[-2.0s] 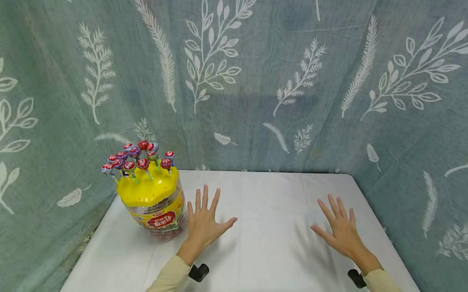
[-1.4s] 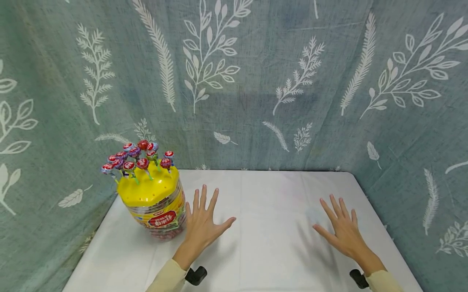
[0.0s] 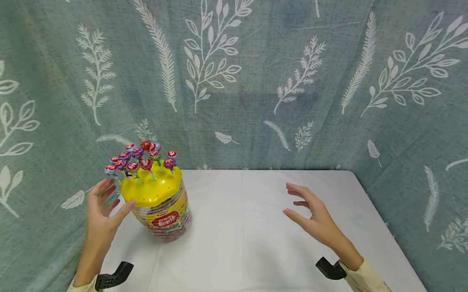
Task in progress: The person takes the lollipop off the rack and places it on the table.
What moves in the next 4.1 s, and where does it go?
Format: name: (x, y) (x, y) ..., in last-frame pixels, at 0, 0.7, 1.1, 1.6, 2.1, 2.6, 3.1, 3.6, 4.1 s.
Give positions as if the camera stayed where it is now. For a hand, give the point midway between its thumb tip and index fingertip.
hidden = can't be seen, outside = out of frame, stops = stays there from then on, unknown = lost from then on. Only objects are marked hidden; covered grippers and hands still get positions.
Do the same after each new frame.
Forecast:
dark red lollipop with yellow stick: (170, 164) (170, 164) (170, 164) (170, 164) (169, 166) (171, 159) (189, 154) (205, 160) (213, 172)
left hand: (114, 189) (128, 185) stops
right hand: (276, 197) (222, 180) (194, 174) (165, 167) (161, 166) (164, 161) (180, 155) (196, 162) (204, 174)

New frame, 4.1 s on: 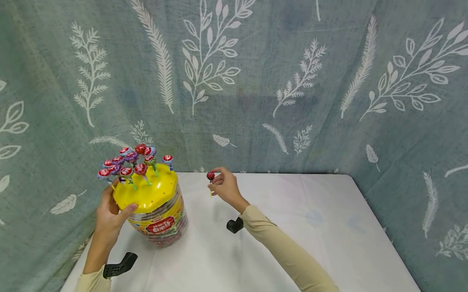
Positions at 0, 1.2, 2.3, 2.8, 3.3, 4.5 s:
dark red lollipop with yellow stick: (211, 176) (219, 195) stops
right hand: (202, 178) (211, 197) (208, 173) (196, 164) (179, 159) (159, 163)

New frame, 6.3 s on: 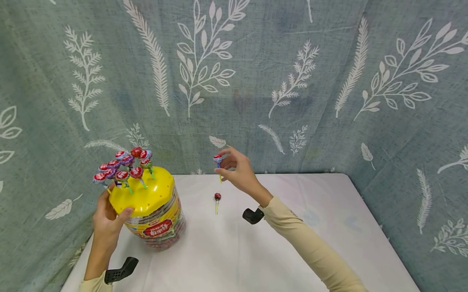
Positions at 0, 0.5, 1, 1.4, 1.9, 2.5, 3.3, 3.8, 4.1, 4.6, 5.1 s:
blue lollipop with yellow stick: (218, 160) (227, 168) (231, 176) (232, 183) (231, 190) (232, 195) (231, 197) stops
right hand: (208, 163) (216, 170) (221, 178) (222, 184) (221, 191) (222, 195) (222, 194) (226, 187) (227, 182) (225, 172) (214, 167)

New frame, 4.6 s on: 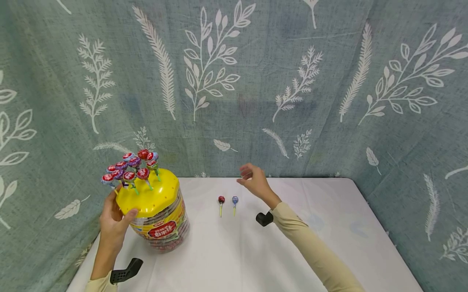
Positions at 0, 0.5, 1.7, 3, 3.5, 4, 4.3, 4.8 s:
green lollipop with green stick: (152, 165) (152, 165) (152, 165) (152, 166) (152, 161) (158, 155) (170, 152) (195, 153)
right hand: (229, 175) (218, 169) (181, 167) (146, 168) (145, 164) (150, 158) (162, 156) (186, 157)

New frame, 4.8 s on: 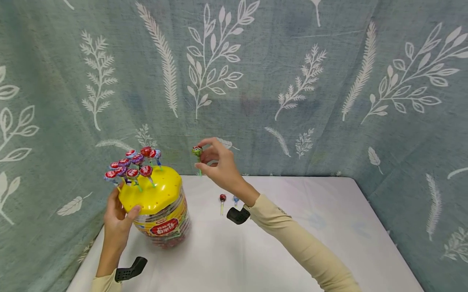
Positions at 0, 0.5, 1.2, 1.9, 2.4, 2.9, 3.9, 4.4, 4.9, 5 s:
green lollipop with green stick: (197, 151) (216, 155) (233, 164) (245, 177) (248, 184) (250, 192) (251, 198) stops
right hand: (189, 155) (207, 159) (223, 167) (235, 179) (238, 186) (241, 193) (243, 196) (241, 184) (232, 173) (229, 172)

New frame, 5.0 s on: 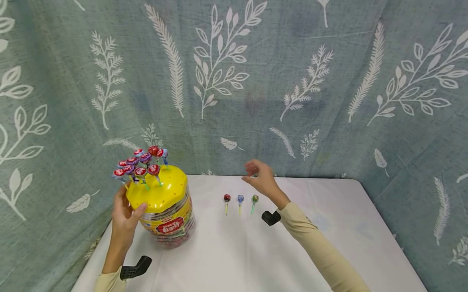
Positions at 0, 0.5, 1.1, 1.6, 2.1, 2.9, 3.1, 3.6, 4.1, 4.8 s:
red lollipop with green stick: (154, 170) (154, 170) (154, 170) (154, 170) (154, 170) (152, 171) (153, 168) (164, 163) (191, 162) (230, 156)
right hand: (234, 172) (220, 168) (199, 166) (174, 172) (154, 173) (149, 173) (149, 170) (161, 164) (187, 164) (224, 159)

